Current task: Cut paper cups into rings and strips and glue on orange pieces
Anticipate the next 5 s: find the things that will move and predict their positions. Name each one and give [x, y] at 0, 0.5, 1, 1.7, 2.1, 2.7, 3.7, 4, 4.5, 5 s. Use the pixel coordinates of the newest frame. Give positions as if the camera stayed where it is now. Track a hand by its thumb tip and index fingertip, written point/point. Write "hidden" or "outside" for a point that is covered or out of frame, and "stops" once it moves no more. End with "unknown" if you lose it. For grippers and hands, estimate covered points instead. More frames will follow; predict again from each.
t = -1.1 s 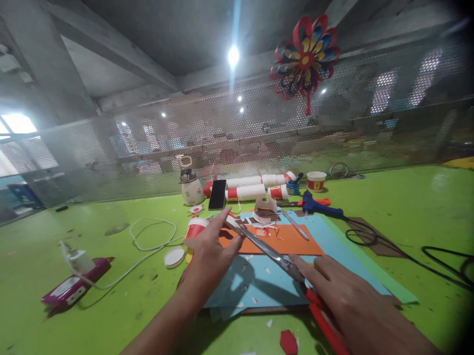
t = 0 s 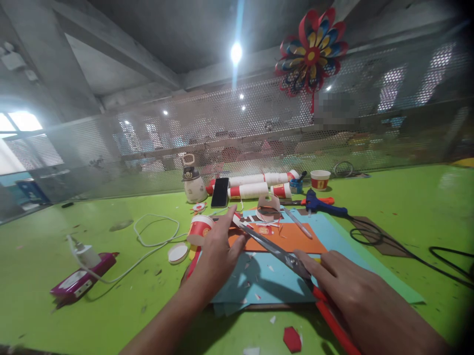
right hand: [328, 282]/[295, 259] [323, 282]/[299, 265] [327, 284]/[294, 262] [332, 291]/[300, 263] [325, 290]/[298, 265] [328, 291]/[297, 263] [331, 290]/[298, 263] [328, 289]/[297, 263] [323, 289]/[294, 263] [319, 287]/[292, 263]

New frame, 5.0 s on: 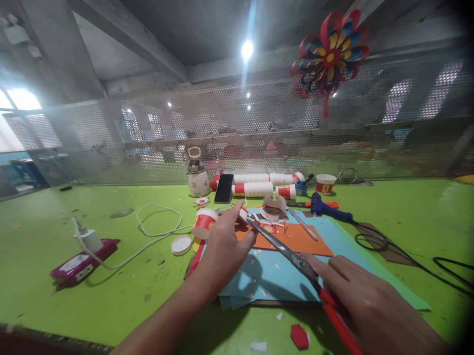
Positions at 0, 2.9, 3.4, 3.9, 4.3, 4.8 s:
large scissors with red and yellow handles: [304, 266] hidden hidden [349, 300] [345, 314] [320, 268]
round white paper cup base: [244, 214] [256, 235] [256, 237] [255, 241] [252, 239] [254, 243]
left hand: [252, 230]/[246, 201] [257, 251]/[265, 224] [258, 253]/[267, 224] [255, 259]/[268, 232] [248, 251]/[263, 227] [248, 245]/[264, 224]

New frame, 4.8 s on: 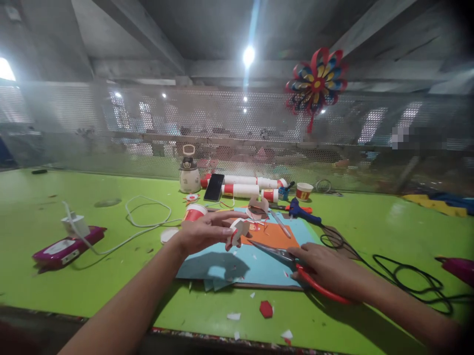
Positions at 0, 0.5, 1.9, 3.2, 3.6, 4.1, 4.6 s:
round white paper cup base: [238, 233] [243, 226] [238, 219] [237, 214] [250, 229] [252, 233] [252, 229]
left hand: [232, 234]/[248, 219] [237, 224]/[249, 213] [230, 211]/[245, 212] [229, 208]/[239, 201] [242, 224]/[253, 211] [244, 222]/[260, 213] [246, 219]/[255, 224]
right hand: [293, 268]/[288, 259] [293, 262]/[289, 253] [268, 217]/[268, 223] [250, 241]/[251, 242] [245, 243]/[245, 217] [245, 244]/[249, 214] [247, 241]/[251, 214]

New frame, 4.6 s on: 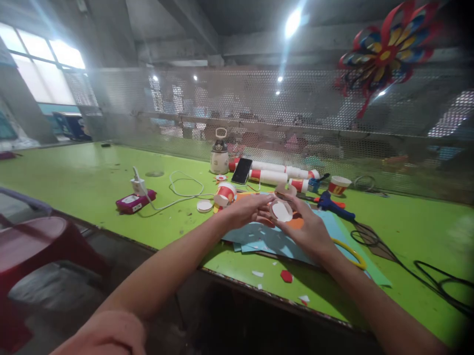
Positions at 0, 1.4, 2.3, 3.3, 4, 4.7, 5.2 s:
round white paper cup base: [281, 210] [256, 225] [249, 225] hidden hidden [238, 237] hidden
stack of blue, orange and other colored sheets: [284, 231] [284, 231] [284, 231] [273, 224] stops
left hand: [278, 200]/[285, 207] [210, 222]/[209, 236] [210, 215]/[213, 213] [203, 221]/[208, 223] [211, 214]/[215, 211] [209, 222]/[215, 215] [211, 215]/[217, 208]
right hand: [276, 220]/[281, 197] [252, 232]/[256, 221] [244, 230]/[251, 219] [239, 221]/[246, 225] [237, 226]/[241, 225] [232, 240]/[237, 235] [231, 238]/[237, 234]

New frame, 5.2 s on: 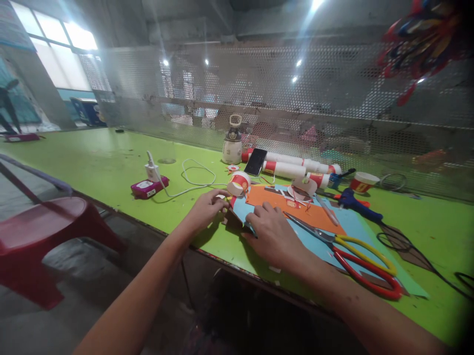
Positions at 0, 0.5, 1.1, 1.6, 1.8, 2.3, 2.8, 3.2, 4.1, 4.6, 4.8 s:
small orange paper piece: hidden hidden hidden hidden hidden hidden hidden hidden hidden [219, 184] [236, 184]
left hand: [225, 205]/[231, 198] [220, 212]/[220, 217] [235, 202]/[240, 202] [228, 200]/[231, 197] [225, 205]/[225, 205] [230, 211]/[232, 208] [223, 207]/[227, 204] [233, 210]/[229, 205] [236, 201]/[233, 195] [226, 172]/[227, 173] [251, 168]/[253, 170]
right hand: [245, 230]/[252, 226] [258, 210]/[264, 216] [254, 214]/[260, 216] [252, 217]/[258, 215] [253, 217]/[258, 215] [252, 218]/[256, 213] [252, 218]/[255, 211] [252, 218]/[255, 211] [252, 218]/[255, 211] [248, 228]/[253, 219] [292, 198]/[294, 194]

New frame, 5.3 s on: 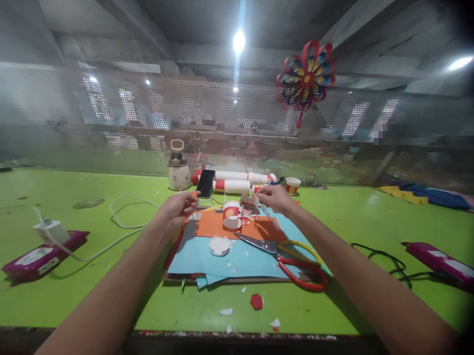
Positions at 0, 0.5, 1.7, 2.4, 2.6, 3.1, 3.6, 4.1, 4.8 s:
large scissors with red and yellow handles: [270, 248] [270, 248] [270, 248] [271, 247] [291, 244] [283, 244] [271, 239] stops
cut-open red and white paper cup: [232, 215] [232, 215] [243, 199] [237, 214] [232, 211] [236, 213] [237, 220] stops
small orange paper piece: [194, 196] hidden [224, 192] [216, 196] [211, 195] [221, 201] [223, 203] stops
left hand: [196, 194]/[199, 193] [194, 195]/[194, 197] [241, 193]/[235, 200] [233, 199]/[228, 208] [230, 196]/[225, 201] [240, 200]/[234, 205] [242, 205]/[233, 215] [244, 208]/[236, 219] [245, 207]/[237, 222]
right hand: [254, 198]/[255, 195] [267, 194]/[269, 191] [253, 205]/[252, 209] [289, 261]/[275, 247] [300, 255]/[289, 245] [282, 253]/[284, 257] [265, 245]/[264, 246] stops

